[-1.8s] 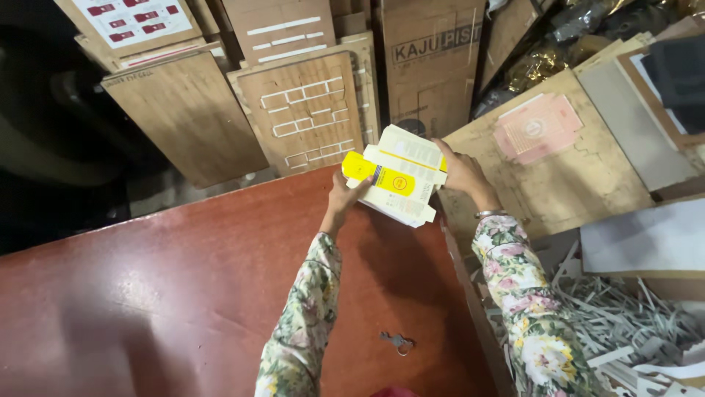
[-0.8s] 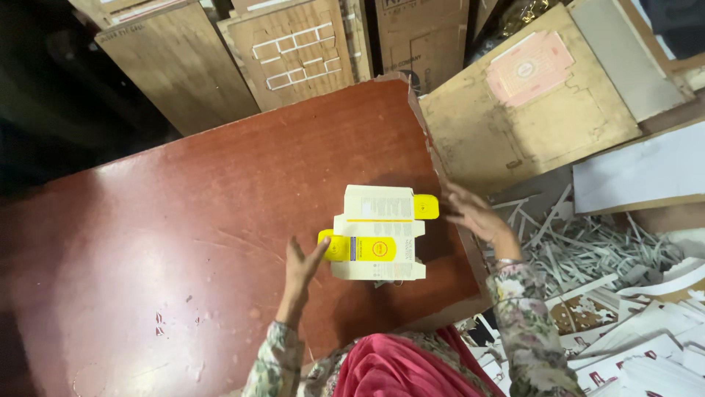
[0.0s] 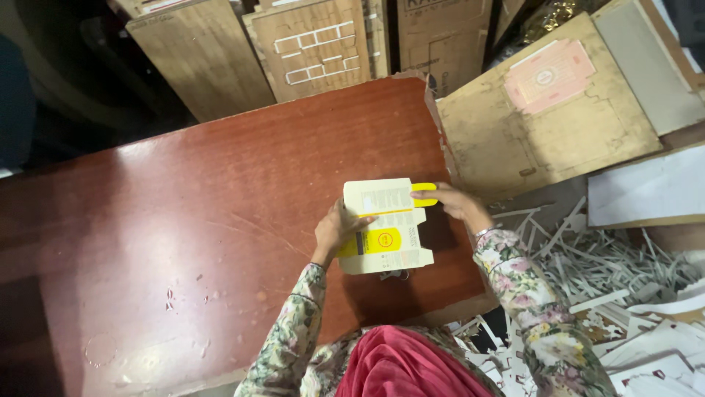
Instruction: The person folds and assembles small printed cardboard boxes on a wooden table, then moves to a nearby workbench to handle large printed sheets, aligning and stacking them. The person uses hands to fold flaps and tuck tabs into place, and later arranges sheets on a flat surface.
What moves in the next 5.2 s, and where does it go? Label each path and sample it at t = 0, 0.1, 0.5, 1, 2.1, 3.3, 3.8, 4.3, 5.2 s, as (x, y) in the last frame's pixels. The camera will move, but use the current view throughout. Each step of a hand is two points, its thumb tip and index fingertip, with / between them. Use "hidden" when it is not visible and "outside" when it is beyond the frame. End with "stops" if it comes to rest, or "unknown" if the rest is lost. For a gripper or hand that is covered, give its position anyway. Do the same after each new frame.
stack of flat yellow and white box blanks: (384, 226) (386, 223) (379, 211) (359, 216) (398, 248) stops
left hand: (373, 220)/(344, 198) (374, 216)/(346, 196) (369, 205)/(342, 191) (346, 207)/(330, 187) (393, 221)/(374, 189) (398, 212)/(379, 185) (396, 214)/(373, 186) (390, 210)/(370, 184) (388, 212)/(369, 189)
right hand: (418, 195)/(420, 190) (415, 191)/(412, 187) (415, 177)/(417, 173) (394, 180)/(390, 166) (439, 215)/(454, 170) (431, 236)/(427, 214) (415, 237)/(421, 206) (409, 249)/(414, 218) (415, 235)/(422, 203)

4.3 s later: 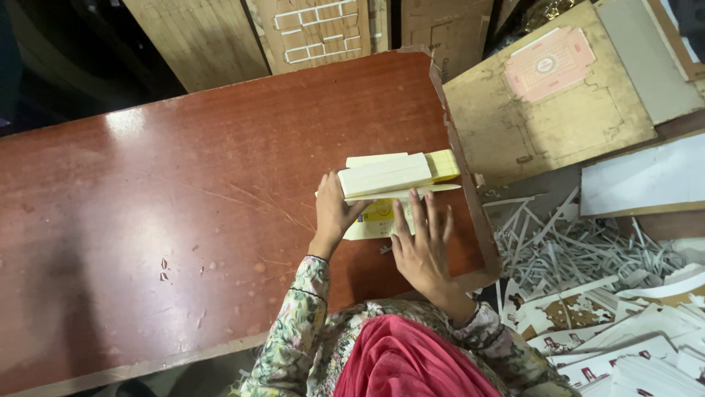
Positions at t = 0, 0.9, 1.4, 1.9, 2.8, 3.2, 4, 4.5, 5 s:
right hand: (393, 233)/(396, 201) (398, 219)/(402, 185) (404, 212)/(407, 181) (402, 215)/(408, 191) (399, 210)/(404, 178) (407, 211)/(408, 191) (401, 206)/(404, 184) (405, 208)/(403, 187) (408, 206)/(402, 184)

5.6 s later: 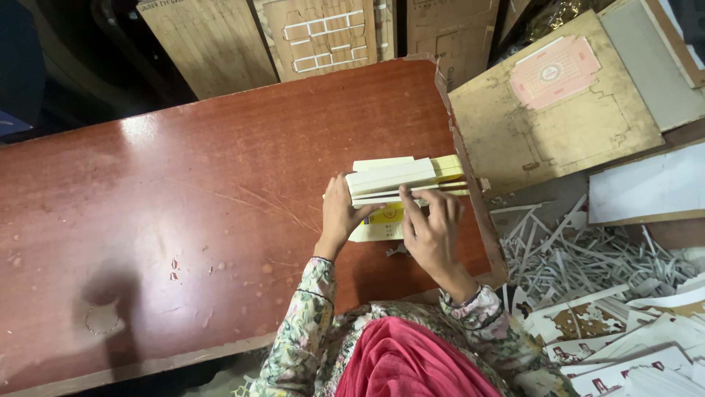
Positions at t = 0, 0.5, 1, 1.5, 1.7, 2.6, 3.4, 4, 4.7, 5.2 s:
bundle of flat yellow and white box blanks: (393, 182) (392, 184) (389, 185) (385, 186) (386, 189) (369, 217) (338, 217) (331, 209) (383, 237) (352, 215)
left hand: (383, 205)/(358, 175) (383, 206)/(356, 177) (382, 207)/(356, 177) (380, 204)/(357, 181) (379, 205)/(357, 181) (356, 243)/(335, 216) (342, 266)/(331, 254) (332, 257)/(304, 247) (366, 290)/(330, 276) (341, 260)/(303, 244)
right hand: (408, 211)/(403, 187) (407, 208)/(400, 185) (401, 202)/(398, 179) (392, 204)/(395, 170) (393, 208)/(387, 169) (402, 207)/(399, 188) (420, 241)/(428, 206) (405, 276)/(432, 222) (431, 240)/(448, 208) (430, 268)/(441, 227)

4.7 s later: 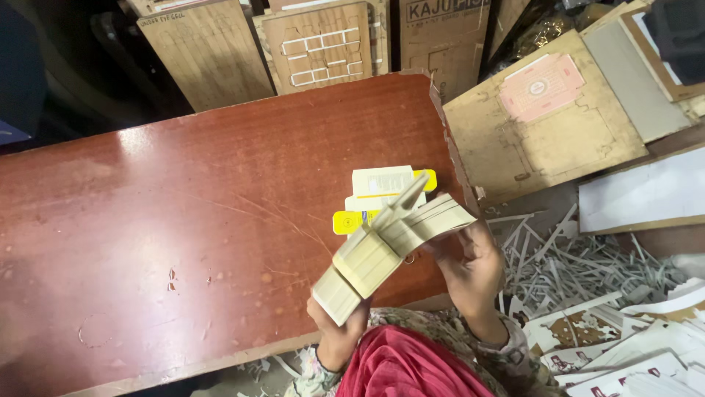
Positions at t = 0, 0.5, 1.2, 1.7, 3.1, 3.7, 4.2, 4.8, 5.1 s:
bundle of flat yellow and white box blanks: (383, 243) (354, 220) (357, 212) (389, 220) (381, 197) (388, 192) (384, 191) (381, 196) (388, 189)
left hand: (365, 295)/(331, 279) (341, 264)/(306, 247) (340, 257)/(307, 242) (382, 244)/(374, 213) (379, 217)/(367, 196) (362, 211)/(359, 198) (368, 212)/(356, 197) (369, 215)/(359, 196) (367, 208)/(362, 189)
right hand: (429, 246)/(446, 216) (428, 272)/(439, 233) (418, 289)/(452, 232) (429, 253)/(489, 199) (379, 225)/(402, 172) (370, 253)/(384, 211) (368, 252)/(389, 207) (368, 233)/(385, 192) (370, 244)/(387, 203)

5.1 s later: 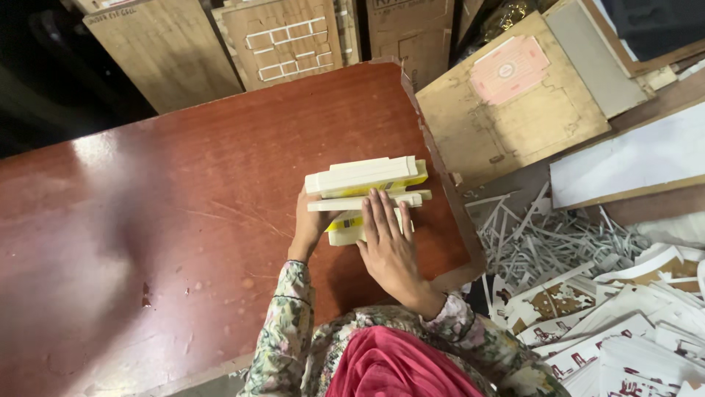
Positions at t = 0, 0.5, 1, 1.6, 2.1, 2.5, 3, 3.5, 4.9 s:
bundle of flat yellow and white box blanks: (366, 182) (360, 176) (361, 180) (362, 206) (430, 212) (398, 203) (419, 213) (386, 219) hidden
left hand: (347, 205)/(339, 186) (348, 199)/(335, 180) (343, 187)/(326, 191) (342, 201)/(339, 202) (407, 219)/(394, 216) (389, 225)/(365, 211) (296, 247)/(315, 223) (338, 240)/(336, 228) (296, 226)/(287, 221)
right hand: (357, 242)/(368, 198) (388, 220)/(410, 181) (416, 158)/(410, 149) (406, 180)/(399, 178) (505, 228)/(461, 215) (427, 242)/(421, 228) (473, 222)/(454, 201) (416, 183)/(398, 173) (430, 158)/(431, 142)

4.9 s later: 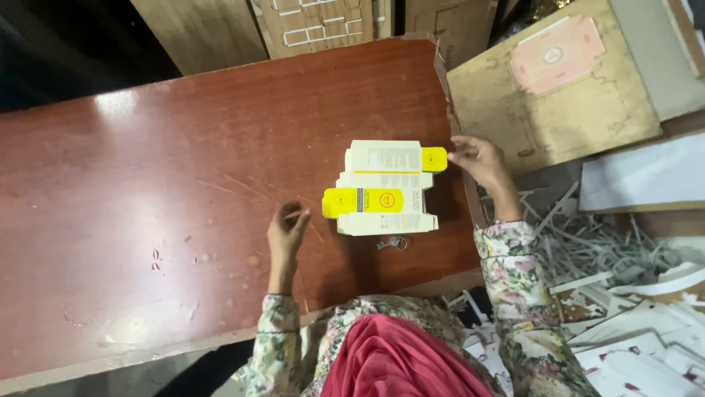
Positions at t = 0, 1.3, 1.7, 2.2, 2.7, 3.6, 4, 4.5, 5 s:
single yellow and white cardboard box: (387, 189) (401, 201) (400, 197) (390, 211) (363, 236) (350, 230) (349, 221) (353, 211) (355, 214)
left hand: (307, 212)/(297, 204) (364, 199)/(366, 174) (302, 210)/(335, 185) (372, 210)/(351, 188) (391, 284)/(391, 223) (355, 263)/(356, 205) (378, 244)/(344, 196) (358, 228)/(341, 218) (364, 259)/(278, 198)
right hand: (453, 157)/(455, 140) (419, 208)/(436, 141) (418, 187)/(438, 147) (395, 232)/(395, 175) (363, 275)/(381, 203) (366, 263)/(390, 227) (382, 238)/(394, 203) (383, 231)/(396, 197) (366, 251)/(384, 203)

